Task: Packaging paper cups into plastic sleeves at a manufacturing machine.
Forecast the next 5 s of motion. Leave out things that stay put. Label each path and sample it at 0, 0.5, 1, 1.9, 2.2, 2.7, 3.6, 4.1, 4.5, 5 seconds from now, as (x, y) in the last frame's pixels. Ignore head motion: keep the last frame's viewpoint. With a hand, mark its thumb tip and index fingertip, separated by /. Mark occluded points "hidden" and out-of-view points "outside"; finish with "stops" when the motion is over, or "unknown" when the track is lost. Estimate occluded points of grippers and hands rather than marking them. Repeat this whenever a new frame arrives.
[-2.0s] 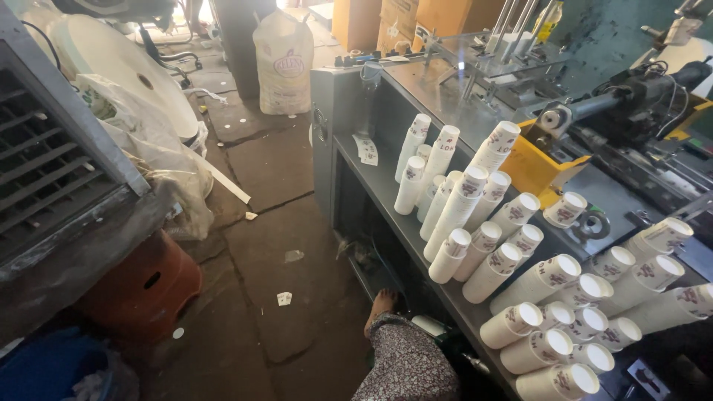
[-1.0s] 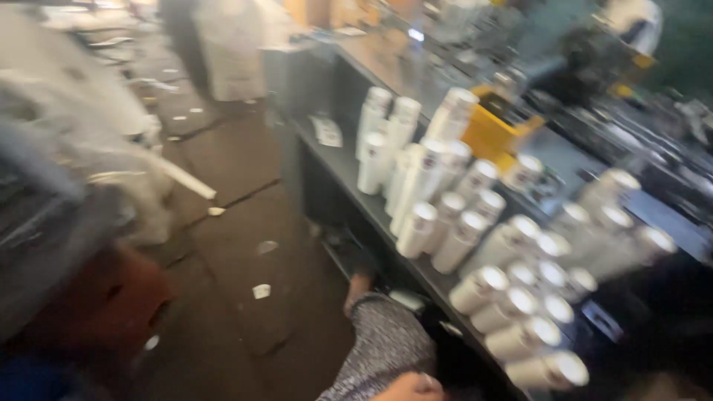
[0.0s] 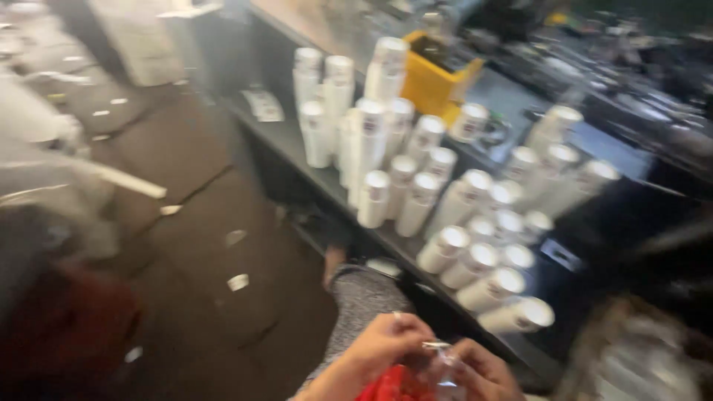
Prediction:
short paper cup stack: (517, 316) (517, 316) (517, 316) (512, 389) outside hidden hidden hidden hidden hidden
clear plastic sleeve: (443, 373) hidden hidden (503, 389) outside hidden hidden hidden hidden hidden
clear plastic sleeve: hidden hidden hidden hidden hidden hidden (627, 384) (497, 394) (474, 376) (480, 396)
left hand: (423, 335)/(429, 344) (421, 326)/(425, 325) (431, 345)/(431, 342) (490, 347)/(494, 341) (507, 356)/(512, 351) outside/(517, 391) (471, 349)/(472, 359) (482, 363)/(478, 366) (469, 353)/(472, 351) (474, 368)/(470, 372)

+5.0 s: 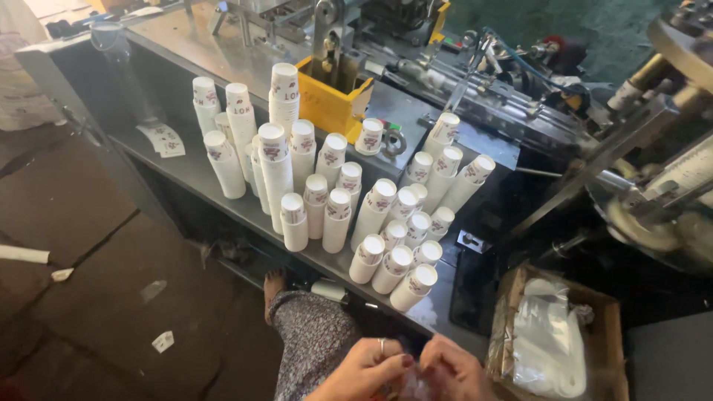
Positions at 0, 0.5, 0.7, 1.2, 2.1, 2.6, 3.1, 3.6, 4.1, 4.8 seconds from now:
short paper cup stack: (413, 287) (413, 287) (413, 287) (416, 362) hidden hidden hidden hidden hidden hidden
short paper cup stack: (427, 256) (427, 256) (427, 256) (427, 256) (427, 256) (427, 256) (427, 256) (420, 268) (419, 296) (419, 296)
clear plastic sleeve: (417, 387) (442, 338) (462, 281) (415, 358) hidden hidden hidden hidden hidden hidden
clear plastic sleeve: hidden hidden hidden hidden (539, 346) (538, 335) (434, 377) (396, 385) (422, 399) (418, 384)
left hand: (406, 362)/(404, 367) (419, 325)/(420, 324) (405, 281)/(409, 279) (408, 313)/(412, 308) (412, 355)/(411, 353) (393, 348)/(396, 350) (440, 348)/(442, 362) (401, 345)/(390, 351) (411, 388)/(419, 383) (419, 372)/(408, 376)
right hand: (429, 362)/(425, 371) (436, 308)/(440, 310) (449, 286)/(452, 279) (430, 324)/(426, 323) outside (540, 345)/(541, 342) (460, 380)/(455, 377) (425, 270)/(431, 258) (438, 305)/(446, 295) (420, 363)/(423, 367)

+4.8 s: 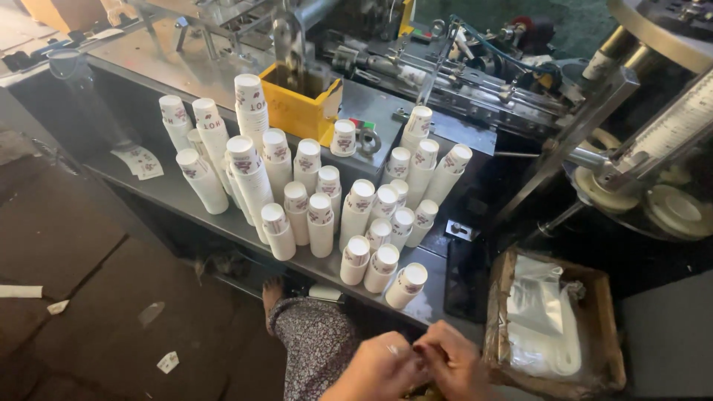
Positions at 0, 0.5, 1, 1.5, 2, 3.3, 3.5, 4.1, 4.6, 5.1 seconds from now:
short paper cup stack: (405, 286) (405, 286) (415, 349) (433, 376) hidden hidden hidden hidden hidden hidden
short paper cup stack: (400, 226) (400, 226) (400, 226) (400, 226) (400, 226) (402, 287) stops
clear plastic sleeve: (419, 373) (444, 314) (416, 346) (439, 367) hidden hidden hidden hidden hidden hidden
clear plastic sleeve: hidden hidden hidden hidden hidden (535, 297) (535, 297) (536, 302) (454, 361) (419, 381)
left hand: (416, 361)/(407, 366) (398, 285)/(401, 283) (395, 308)/(396, 304) (443, 392)/(439, 371) (344, 282)/(346, 279) (341, 305)/(341, 299) (355, 322)/(355, 315) (384, 332)/(386, 328) (429, 347)/(425, 348) (408, 356)/(412, 367)
right hand: (417, 353)/(422, 356) (425, 270)/(424, 271) (421, 304)/(420, 299) (450, 348)/(453, 341) unknown

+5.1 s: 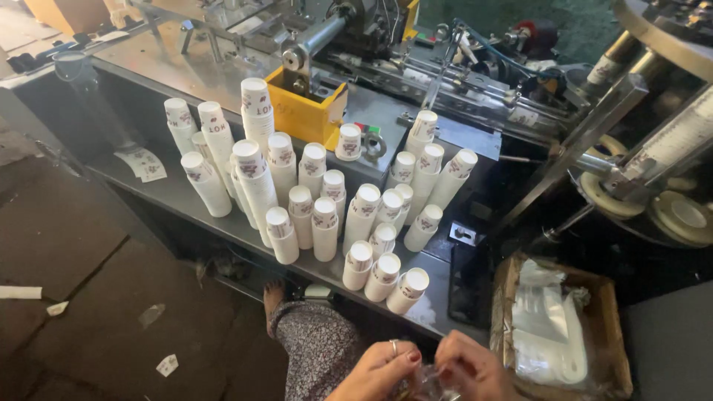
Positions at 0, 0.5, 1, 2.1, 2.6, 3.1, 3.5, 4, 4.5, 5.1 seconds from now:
short paper cup stack: (408, 291) (408, 291) (411, 347) hidden hidden hidden hidden hidden hidden hidden
clear plastic sleeve: (426, 384) (448, 318) (413, 345) hidden hidden hidden hidden hidden hidden hidden
long paper cup stack: (672, 139) (672, 139) (672, 139) (672, 139) outside outside (418, 322) (428, 296) (425, 275) (434, 275)
left hand: (414, 359)/(418, 369) (407, 321)/(412, 320) (396, 319)/(397, 312) unknown
right hand: (445, 362)/(445, 366) (444, 296)/(441, 296) (421, 313)/(419, 311) (663, 298)/(651, 301) outside (695, 185)/outside (468, 346)/(467, 321) (455, 315)/(455, 273) (435, 294)/(438, 263) (435, 296)/(441, 270)

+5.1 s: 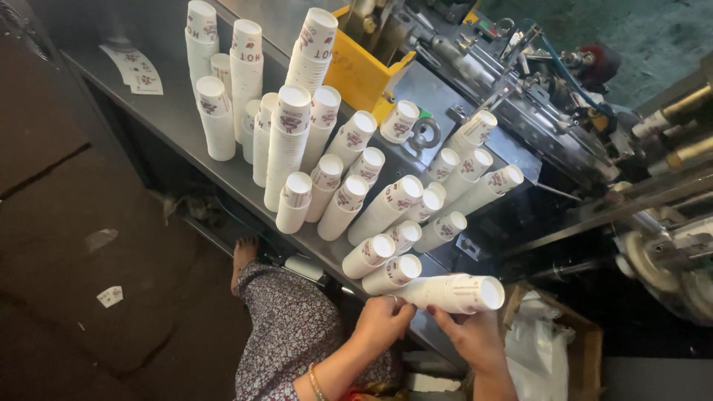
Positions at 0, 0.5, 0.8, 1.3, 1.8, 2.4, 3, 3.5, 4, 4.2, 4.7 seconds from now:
long paper cup stack: (448, 293) (473, 324) (414, 293) (414, 289) (414, 289) (414, 289) (413, 286) (433, 259) stops
short paper cup stack: (294, 203) (294, 203) (294, 203) (294, 203) (304, 259) (481, 287) (459, 288) (433, 314) (408, 292) stops
left hand: (414, 307)/(408, 320) (415, 311)/(406, 315) (375, 305)/(373, 305) (324, 256)/(316, 261) (317, 276)/(304, 256) (399, 303)/(398, 301) (411, 299)/(408, 315) (385, 303)/(382, 310) (376, 302)/(377, 308) (382, 303)/(380, 310) (397, 270)/(397, 266)
right hand: (432, 310)/(443, 284) (441, 330)/(456, 305) (390, 306)/(414, 298) (414, 324)/(431, 306) (421, 345)/(424, 325) (438, 299)/(444, 270) (425, 303)/(431, 273) (410, 321)/(423, 301) (390, 311)/(405, 296) (390, 311)/(404, 294) (386, 314)/(398, 288)

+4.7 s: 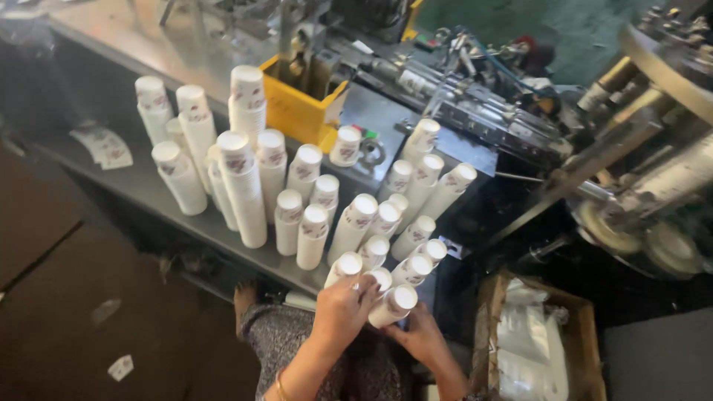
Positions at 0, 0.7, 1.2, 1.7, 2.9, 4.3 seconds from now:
tall paper cup stack: (448, 190) (441, 190) (495, 273) (446, 330) (482, 289) (427, 280)
short paper cup stack: (413, 236) (413, 236) (413, 236) (413, 236) (413, 236) (456, 315)
left hand: (377, 287)/(377, 282) (317, 319)/(314, 318) (385, 338)/(383, 324) (420, 348)/(416, 320) (414, 331)/(408, 347) (379, 341)/(374, 345)
right hand: (384, 329)/(392, 301) (412, 213)/(424, 200) (453, 288)/(464, 272) (435, 358)/(441, 308) (458, 299)/(474, 277) (434, 332)/(445, 302)

